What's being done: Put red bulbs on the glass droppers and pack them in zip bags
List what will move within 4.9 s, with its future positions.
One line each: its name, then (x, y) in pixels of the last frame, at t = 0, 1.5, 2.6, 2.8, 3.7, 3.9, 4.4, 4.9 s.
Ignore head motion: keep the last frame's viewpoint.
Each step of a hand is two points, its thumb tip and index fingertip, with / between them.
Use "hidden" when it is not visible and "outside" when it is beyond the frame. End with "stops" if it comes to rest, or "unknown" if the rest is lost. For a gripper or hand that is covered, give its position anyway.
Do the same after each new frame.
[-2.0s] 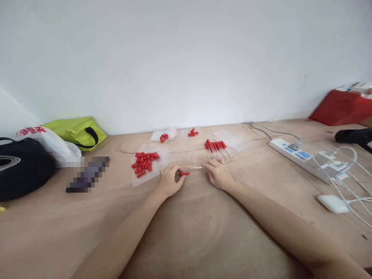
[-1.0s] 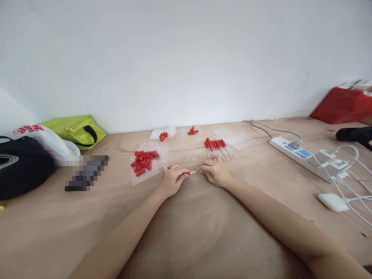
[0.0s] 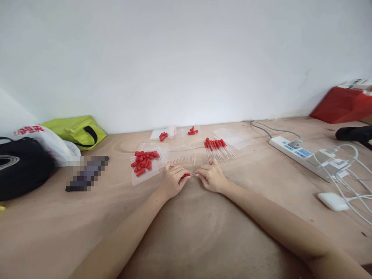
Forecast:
red rubber bulb: (185, 176) (197, 145) stops
glass dropper tube: (195, 175) (200, 154) stops
glass dropper tube: hidden hidden (197, 167) (195, 171) (196, 174) (196, 174) (195, 174) (194, 176)
left hand: (190, 176)/(190, 177) (170, 164)/(168, 160) (184, 177)/(183, 167) (186, 174)/(187, 172) (188, 176)/(190, 178) (188, 176)/(191, 179) (188, 175)/(187, 177) (189, 178)/(187, 179)
right hand: (197, 174)/(196, 176) (197, 154)/(199, 157) (206, 169)/(200, 167) (203, 171)/(198, 171) (202, 172)/(198, 173) (202, 172)/(199, 173) (201, 173)/(198, 175) (200, 175)/(199, 178)

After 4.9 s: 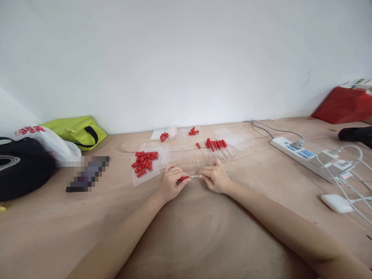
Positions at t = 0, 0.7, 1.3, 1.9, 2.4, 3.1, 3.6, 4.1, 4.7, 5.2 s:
red rubber bulb: (185, 178) (183, 175) (203, 144) stops
glass dropper tube: (195, 177) (192, 176) (206, 151) stops
red rubber bulb: hidden hidden hidden hidden (142, 161) (184, 173) (187, 172) (189, 176) (187, 180) (188, 170)
glass dropper tube: hidden hidden hidden hidden hidden (199, 167) (196, 171) (197, 174) (196, 178) (197, 172)
left hand: (190, 179)/(189, 180) (187, 176)/(186, 175) (182, 174)/(182, 173) (150, 160)/(147, 158) (146, 161)/(144, 162) (185, 173)/(188, 172) (189, 174)/(192, 172) (191, 177)/(192, 179) (193, 181)/(193, 181) (186, 175)/(188, 168)
right hand: (201, 176)/(201, 179) (196, 177)/(197, 179) (207, 150)/(208, 150) (198, 157)/(202, 159) (208, 161)/(211, 162) (206, 170)/(200, 169) (203, 173)/(197, 172) (207, 174)/(196, 174) (200, 178)/(195, 180) (200, 172)/(198, 173)

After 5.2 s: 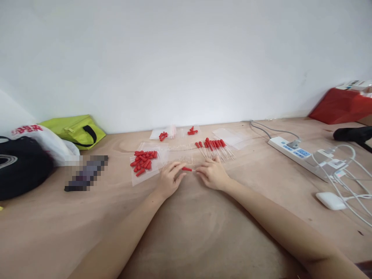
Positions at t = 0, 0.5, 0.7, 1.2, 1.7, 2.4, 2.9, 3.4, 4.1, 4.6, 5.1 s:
red rubber bulb: (187, 169) (204, 144) (204, 144) (204, 145) hidden hidden hidden hidden hidden hidden hidden
glass dropper tube: (196, 171) (207, 151) (207, 151) hidden hidden hidden hidden hidden hidden hidden hidden
zip bag with pile of red bulbs: (144, 164) (144, 164) (144, 164) (147, 159) (158, 159) (161, 161) (158, 163) stops
left hand: (185, 174)/(187, 167) (184, 175)/(186, 170) (185, 175)/(186, 171) (157, 157)/(154, 152) (163, 155)/(162, 152) (163, 153)/(163, 151) (180, 178)/(186, 172) (187, 174)/(189, 174) (188, 175)/(191, 175) (188, 177)/(190, 179) (189, 178)/(190, 179)
right hand: (199, 172)/(197, 172) (207, 149)/(207, 150) (205, 150)/(206, 151) (192, 156)/(195, 154) (198, 159)/(199, 157) (203, 157)/(203, 156) (207, 174)/(203, 173) (198, 175)/(200, 174) (198, 174)/(200, 175) stops

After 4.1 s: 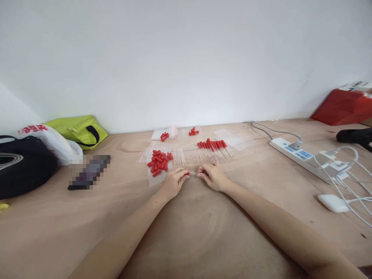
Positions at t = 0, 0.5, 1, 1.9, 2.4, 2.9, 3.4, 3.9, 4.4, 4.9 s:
red rubber bulb: (187, 174) (188, 178) (188, 178) (186, 171) (203, 142) (203, 143) hidden hidden hidden hidden
glass dropper tube: (195, 174) (195, 176) (195, 176) (196, 171) (206, 149) hidden hidden hidden hidden hidden
glass dropper tube: hidden hidden hidden hidden hidden hidden (207, 159) (195, 176) (196, 172) (196, 175)
left hand: (189, 175)/(192, 175) (189, 177)/(191, 179) (190, 179)/(191, 179) (185, 173)/(186, 168) (167, 168)/(163, 168) (169, 166)/(167, 168) (182, 175)/(182, 174) (186, 174)/(187, 174) (186, 173)/(189, 170) (189, 177)/(190, 178)
right hand: (199, 174)/(200, 175) (199, 175)/(200, 177) (198, 175)/(199, 177) (202, 171)/(202, 173) (208, 150)/(209, 149) (204, 151)/(203, 153) (210, 159)/(211, 161) (199, 177)/(202, 173) (200, 171)/(203, 173) (199, 174)/(202, 175)

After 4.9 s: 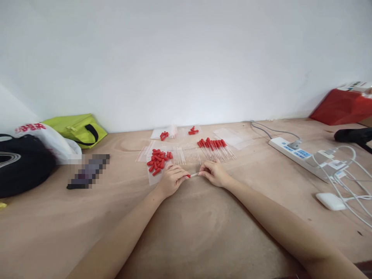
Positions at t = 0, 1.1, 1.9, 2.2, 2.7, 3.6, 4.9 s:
red rubber bulb: (188, 176) (184, 177) (203, 145) (203, 142) (203, 142) hidden hidden
glass dropper tube: (195, 174) (194, 177) (209, 152) (208, 149) hidden hidden hidden
red rubber bulb: hidden hidden hidden hidden hidden (185, 172) (191, 178)
glass dropper tube: hidden hidden hidden hidden hidden (207, 164) (199, 176)
left hand: (188, 176)/(190, 177) (189, 178)/(189, 178) (184, 173)/(185, 166) (184, 175)/(186, 171) (184, 174)/(185, 172) (182, 172)/(181, 173) (192, 179)/(193, 180)
right hand: (198, 173)/(202, 174) (195, 175)/(197, 178) (210, 153)/(208, 155) (210, 148)/(210, 150) (199, 153)/(201, 156) (210, 168)/(207, 167) (204, 175)/(198, 175)

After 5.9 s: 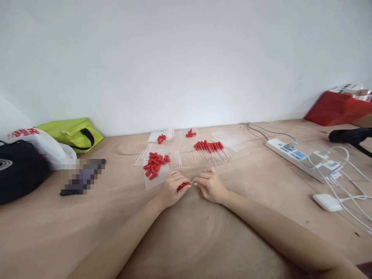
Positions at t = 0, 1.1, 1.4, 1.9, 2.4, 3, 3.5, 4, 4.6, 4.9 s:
red rubber bulb: (184, 184) (219, 144) stops
glass dropper tube: (194, 184) (222, 151) (222, 151) (227, 154) stops
glass dropper tube: hidden hidden hidden hidden hidden (201, 176) (198, 177) (197, 179) (196, 181) (195, 182)
left hand: (191, 186)/(190, 187) (184, 177)/(185, 173) (185, 178)/(186, 176) (161, 166)/(157, 166) (158, 166)/(158, 169) (188, 183)/(190, 178) (188, 179)/(190, 180) (189, 181)/(192, 181) (190, 182)/(192, 184) (191, 184)/(191, 185)
right hand: (196, 183)/(193, 185) (218, 150)/(217, 153) (213, 150)/(215, 150) (197, 154)/(198, 153) (199, 154)/(198, 152) (209, 179)/(202, 177) (206, 178)/(200, 177) (204, 179)/(198, 179) (202, 180)/(198, 182) (200, 182)/(197, 184)

